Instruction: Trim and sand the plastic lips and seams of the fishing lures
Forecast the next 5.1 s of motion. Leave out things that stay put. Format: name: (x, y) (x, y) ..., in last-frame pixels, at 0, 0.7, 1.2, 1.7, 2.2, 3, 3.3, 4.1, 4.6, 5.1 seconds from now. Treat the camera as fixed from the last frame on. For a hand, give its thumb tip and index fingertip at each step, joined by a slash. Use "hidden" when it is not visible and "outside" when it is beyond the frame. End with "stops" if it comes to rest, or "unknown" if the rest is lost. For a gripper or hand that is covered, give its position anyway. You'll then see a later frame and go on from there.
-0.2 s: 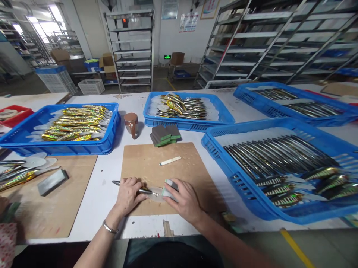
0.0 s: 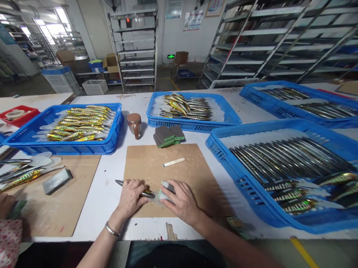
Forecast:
gold and black fishing lure with clear lip: (140, 191) (139, 192) (138, 192) (139, 190) (139, 191) (139, 200) (142, 201) (144, 206) (137, 226) (145, 198)
grey-green sanding sponge block: (166, 191) (162, 189) (170, 193) (160, 188) (151, 182) (149, 216) (160, 222) (181, 215) (182, 226) (178, 202)
left hand: (152, 200)/(147, 190) (153, 200)/(148, 191) (153, 200)/(147, 192) (153, 199)/(146, 192) (153, 196)/(145, 190) (144, 189)/(142, 193) (146, 188)/(144, 194) (153, 203)/(144, 200) (148, 229)/(142, 229) (152, 207)/(149, 196)
right hand: (163, 198)/(161, 189) (162, 199)/(160, 189) (163, 196)/(161, 188) (155, 192)/(155, 184) (149, 185)/(148, 178) (146, 230)/(146, 209) (155, 235)/(153, 213) (177, 223)/(174, 209) (181, 241)/(176, 219) (171, 210)/(169, 197)

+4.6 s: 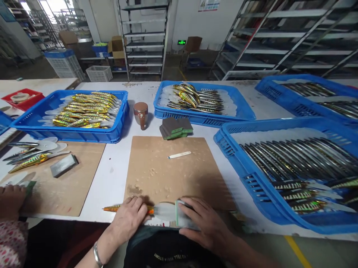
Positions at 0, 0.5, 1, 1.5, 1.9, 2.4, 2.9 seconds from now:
gold and black fishing lure with clear lip: (140, 211) (148, 186) (148, 184) (146, 184) (145, 184) (148, 189) (146, 194)
grey-green sanding sponge block: (184, 214) (181, 192) (171, 190) (161, 199) (159, 199) (186, 195) (170, 196)
left hand: (151, 214)/(145, 214) (155, 195)/(152, 185) (156, 195)/(153, 184) (155, 194)/(152, 184) (154, 194)/(152, 184) (154, 196)/(152, 187) (152, 197)/(155, 191)
right hand: (182, 227)/(179, 207) (174, 199)/(173, 187) (163, 197)/(165, 185) (161, 214)/(159, 196) (159, 214)/(157, 195) (184, 204)/(182, 191) (168, 213)/(164, 194)

